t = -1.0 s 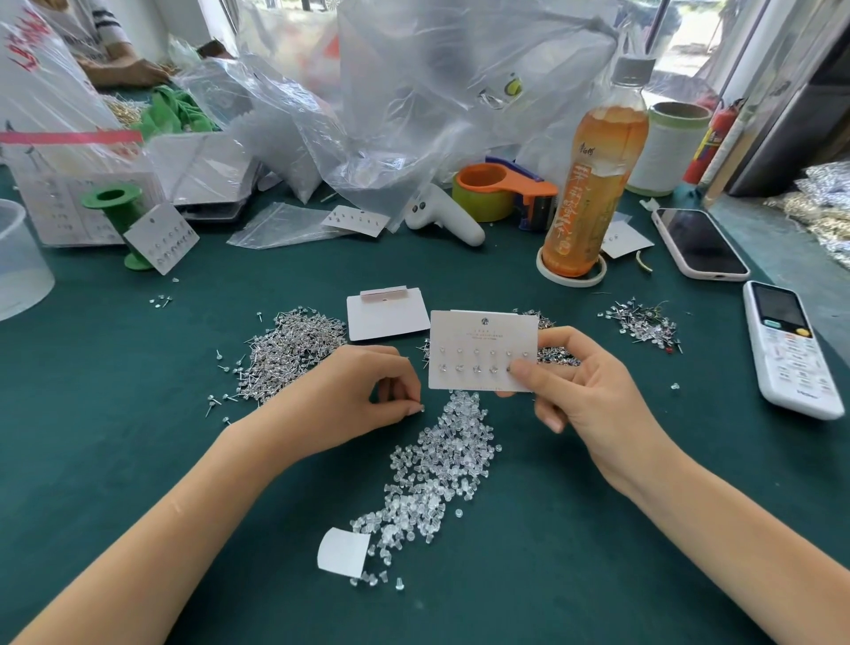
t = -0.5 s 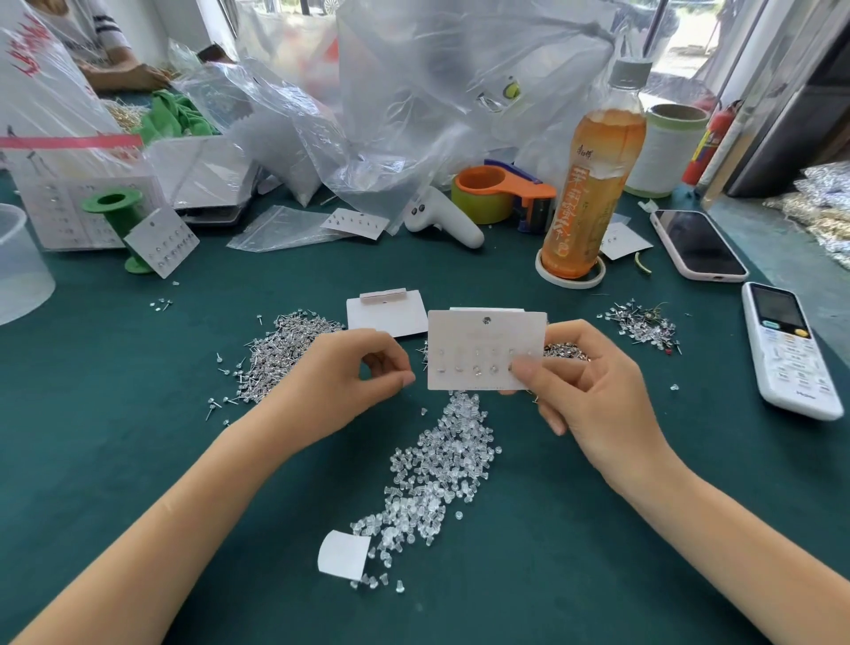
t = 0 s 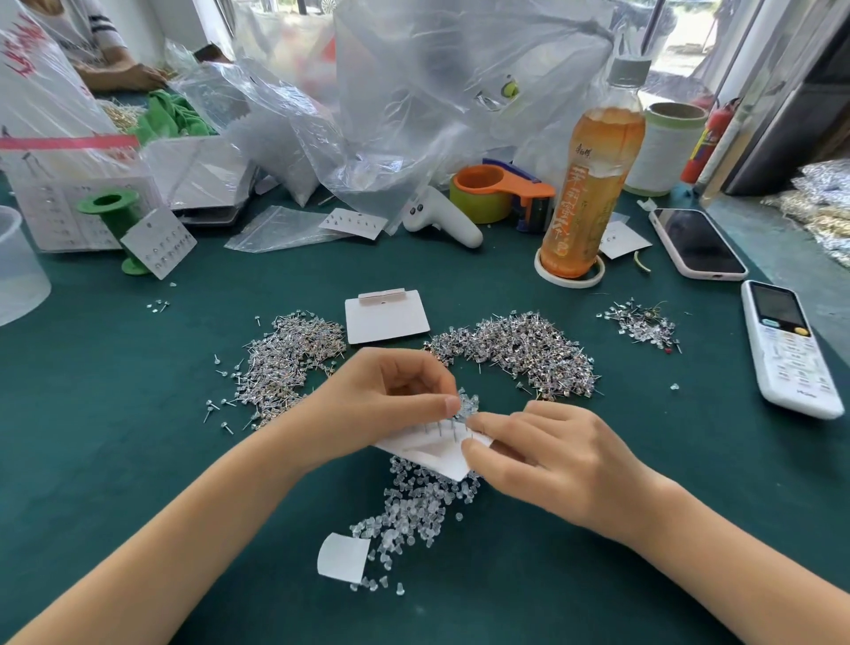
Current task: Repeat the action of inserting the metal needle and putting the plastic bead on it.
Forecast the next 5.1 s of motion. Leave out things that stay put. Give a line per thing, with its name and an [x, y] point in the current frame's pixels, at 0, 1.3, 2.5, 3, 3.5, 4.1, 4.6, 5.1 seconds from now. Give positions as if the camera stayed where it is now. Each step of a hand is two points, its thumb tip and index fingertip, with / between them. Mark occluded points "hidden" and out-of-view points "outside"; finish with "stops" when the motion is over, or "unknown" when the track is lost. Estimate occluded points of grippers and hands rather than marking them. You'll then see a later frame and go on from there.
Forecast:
white earring display card with studs: [436, 447] [434, 461] [444, 466] [472, 366] [503, 337] [429, 443] [427, 464] [425, 463]
left hand: [467, 408]/[459, 410] [463, 427]/[463, 432] [468, 432]/[466, 441] [421, 360]/[426, 369] [422, 415]/[432, 411] [438, 369]/[436, 376] [469, 426]/[471, 431] [470, 428]/[478, 433]
right hand: [484, 423]/[471, 433] [482, 431]/[468, 441] [488, 434]/[467, 445] [515, 377]/[524, 368] [532, 361]/[548, 352] [486, 421]/[472, 434] [480, 428]/[459, 442] [479, 429]/[460, 442]

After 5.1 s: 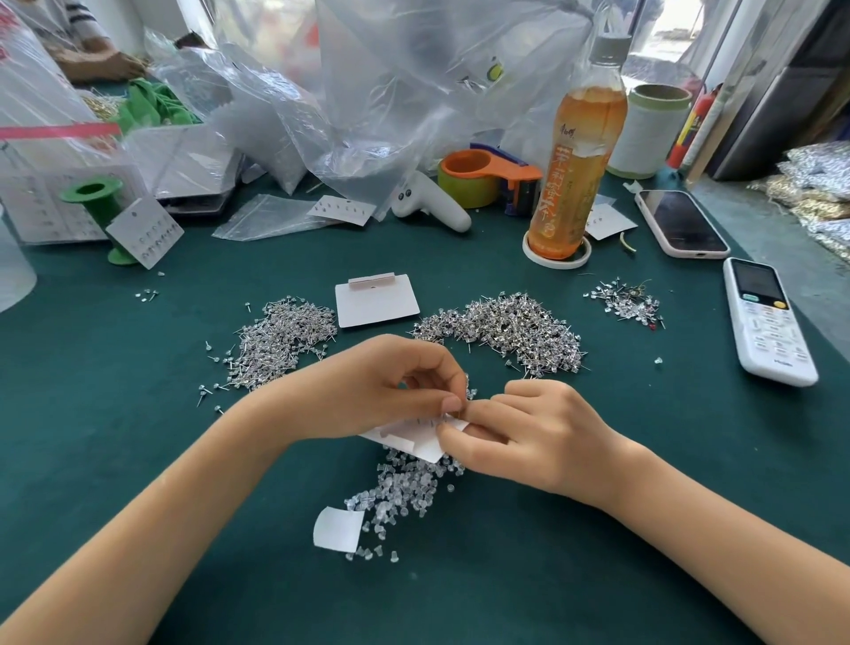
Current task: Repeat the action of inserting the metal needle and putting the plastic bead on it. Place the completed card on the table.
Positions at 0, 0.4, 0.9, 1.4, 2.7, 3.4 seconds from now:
white earring display card with studs: [416, 438] [405, 441] [407, 437] [406, 436] [344, 285] [150, 225]
left hand: [460, 403]/[467, 407] [458, 411]/[466, 415] [459, 410]/[470, 416] [456, 413]/[466, 420] [304, 308]/[305, 330] [136, 243]/[148, 264]
right hand: [468, 405]/[450, 416] [462, 406]/[440, 419] [463, 406]/[444, 419] [460, 408]/[445, 420] [376, 284]/[381, 270] [195, 228]/[176, 207]

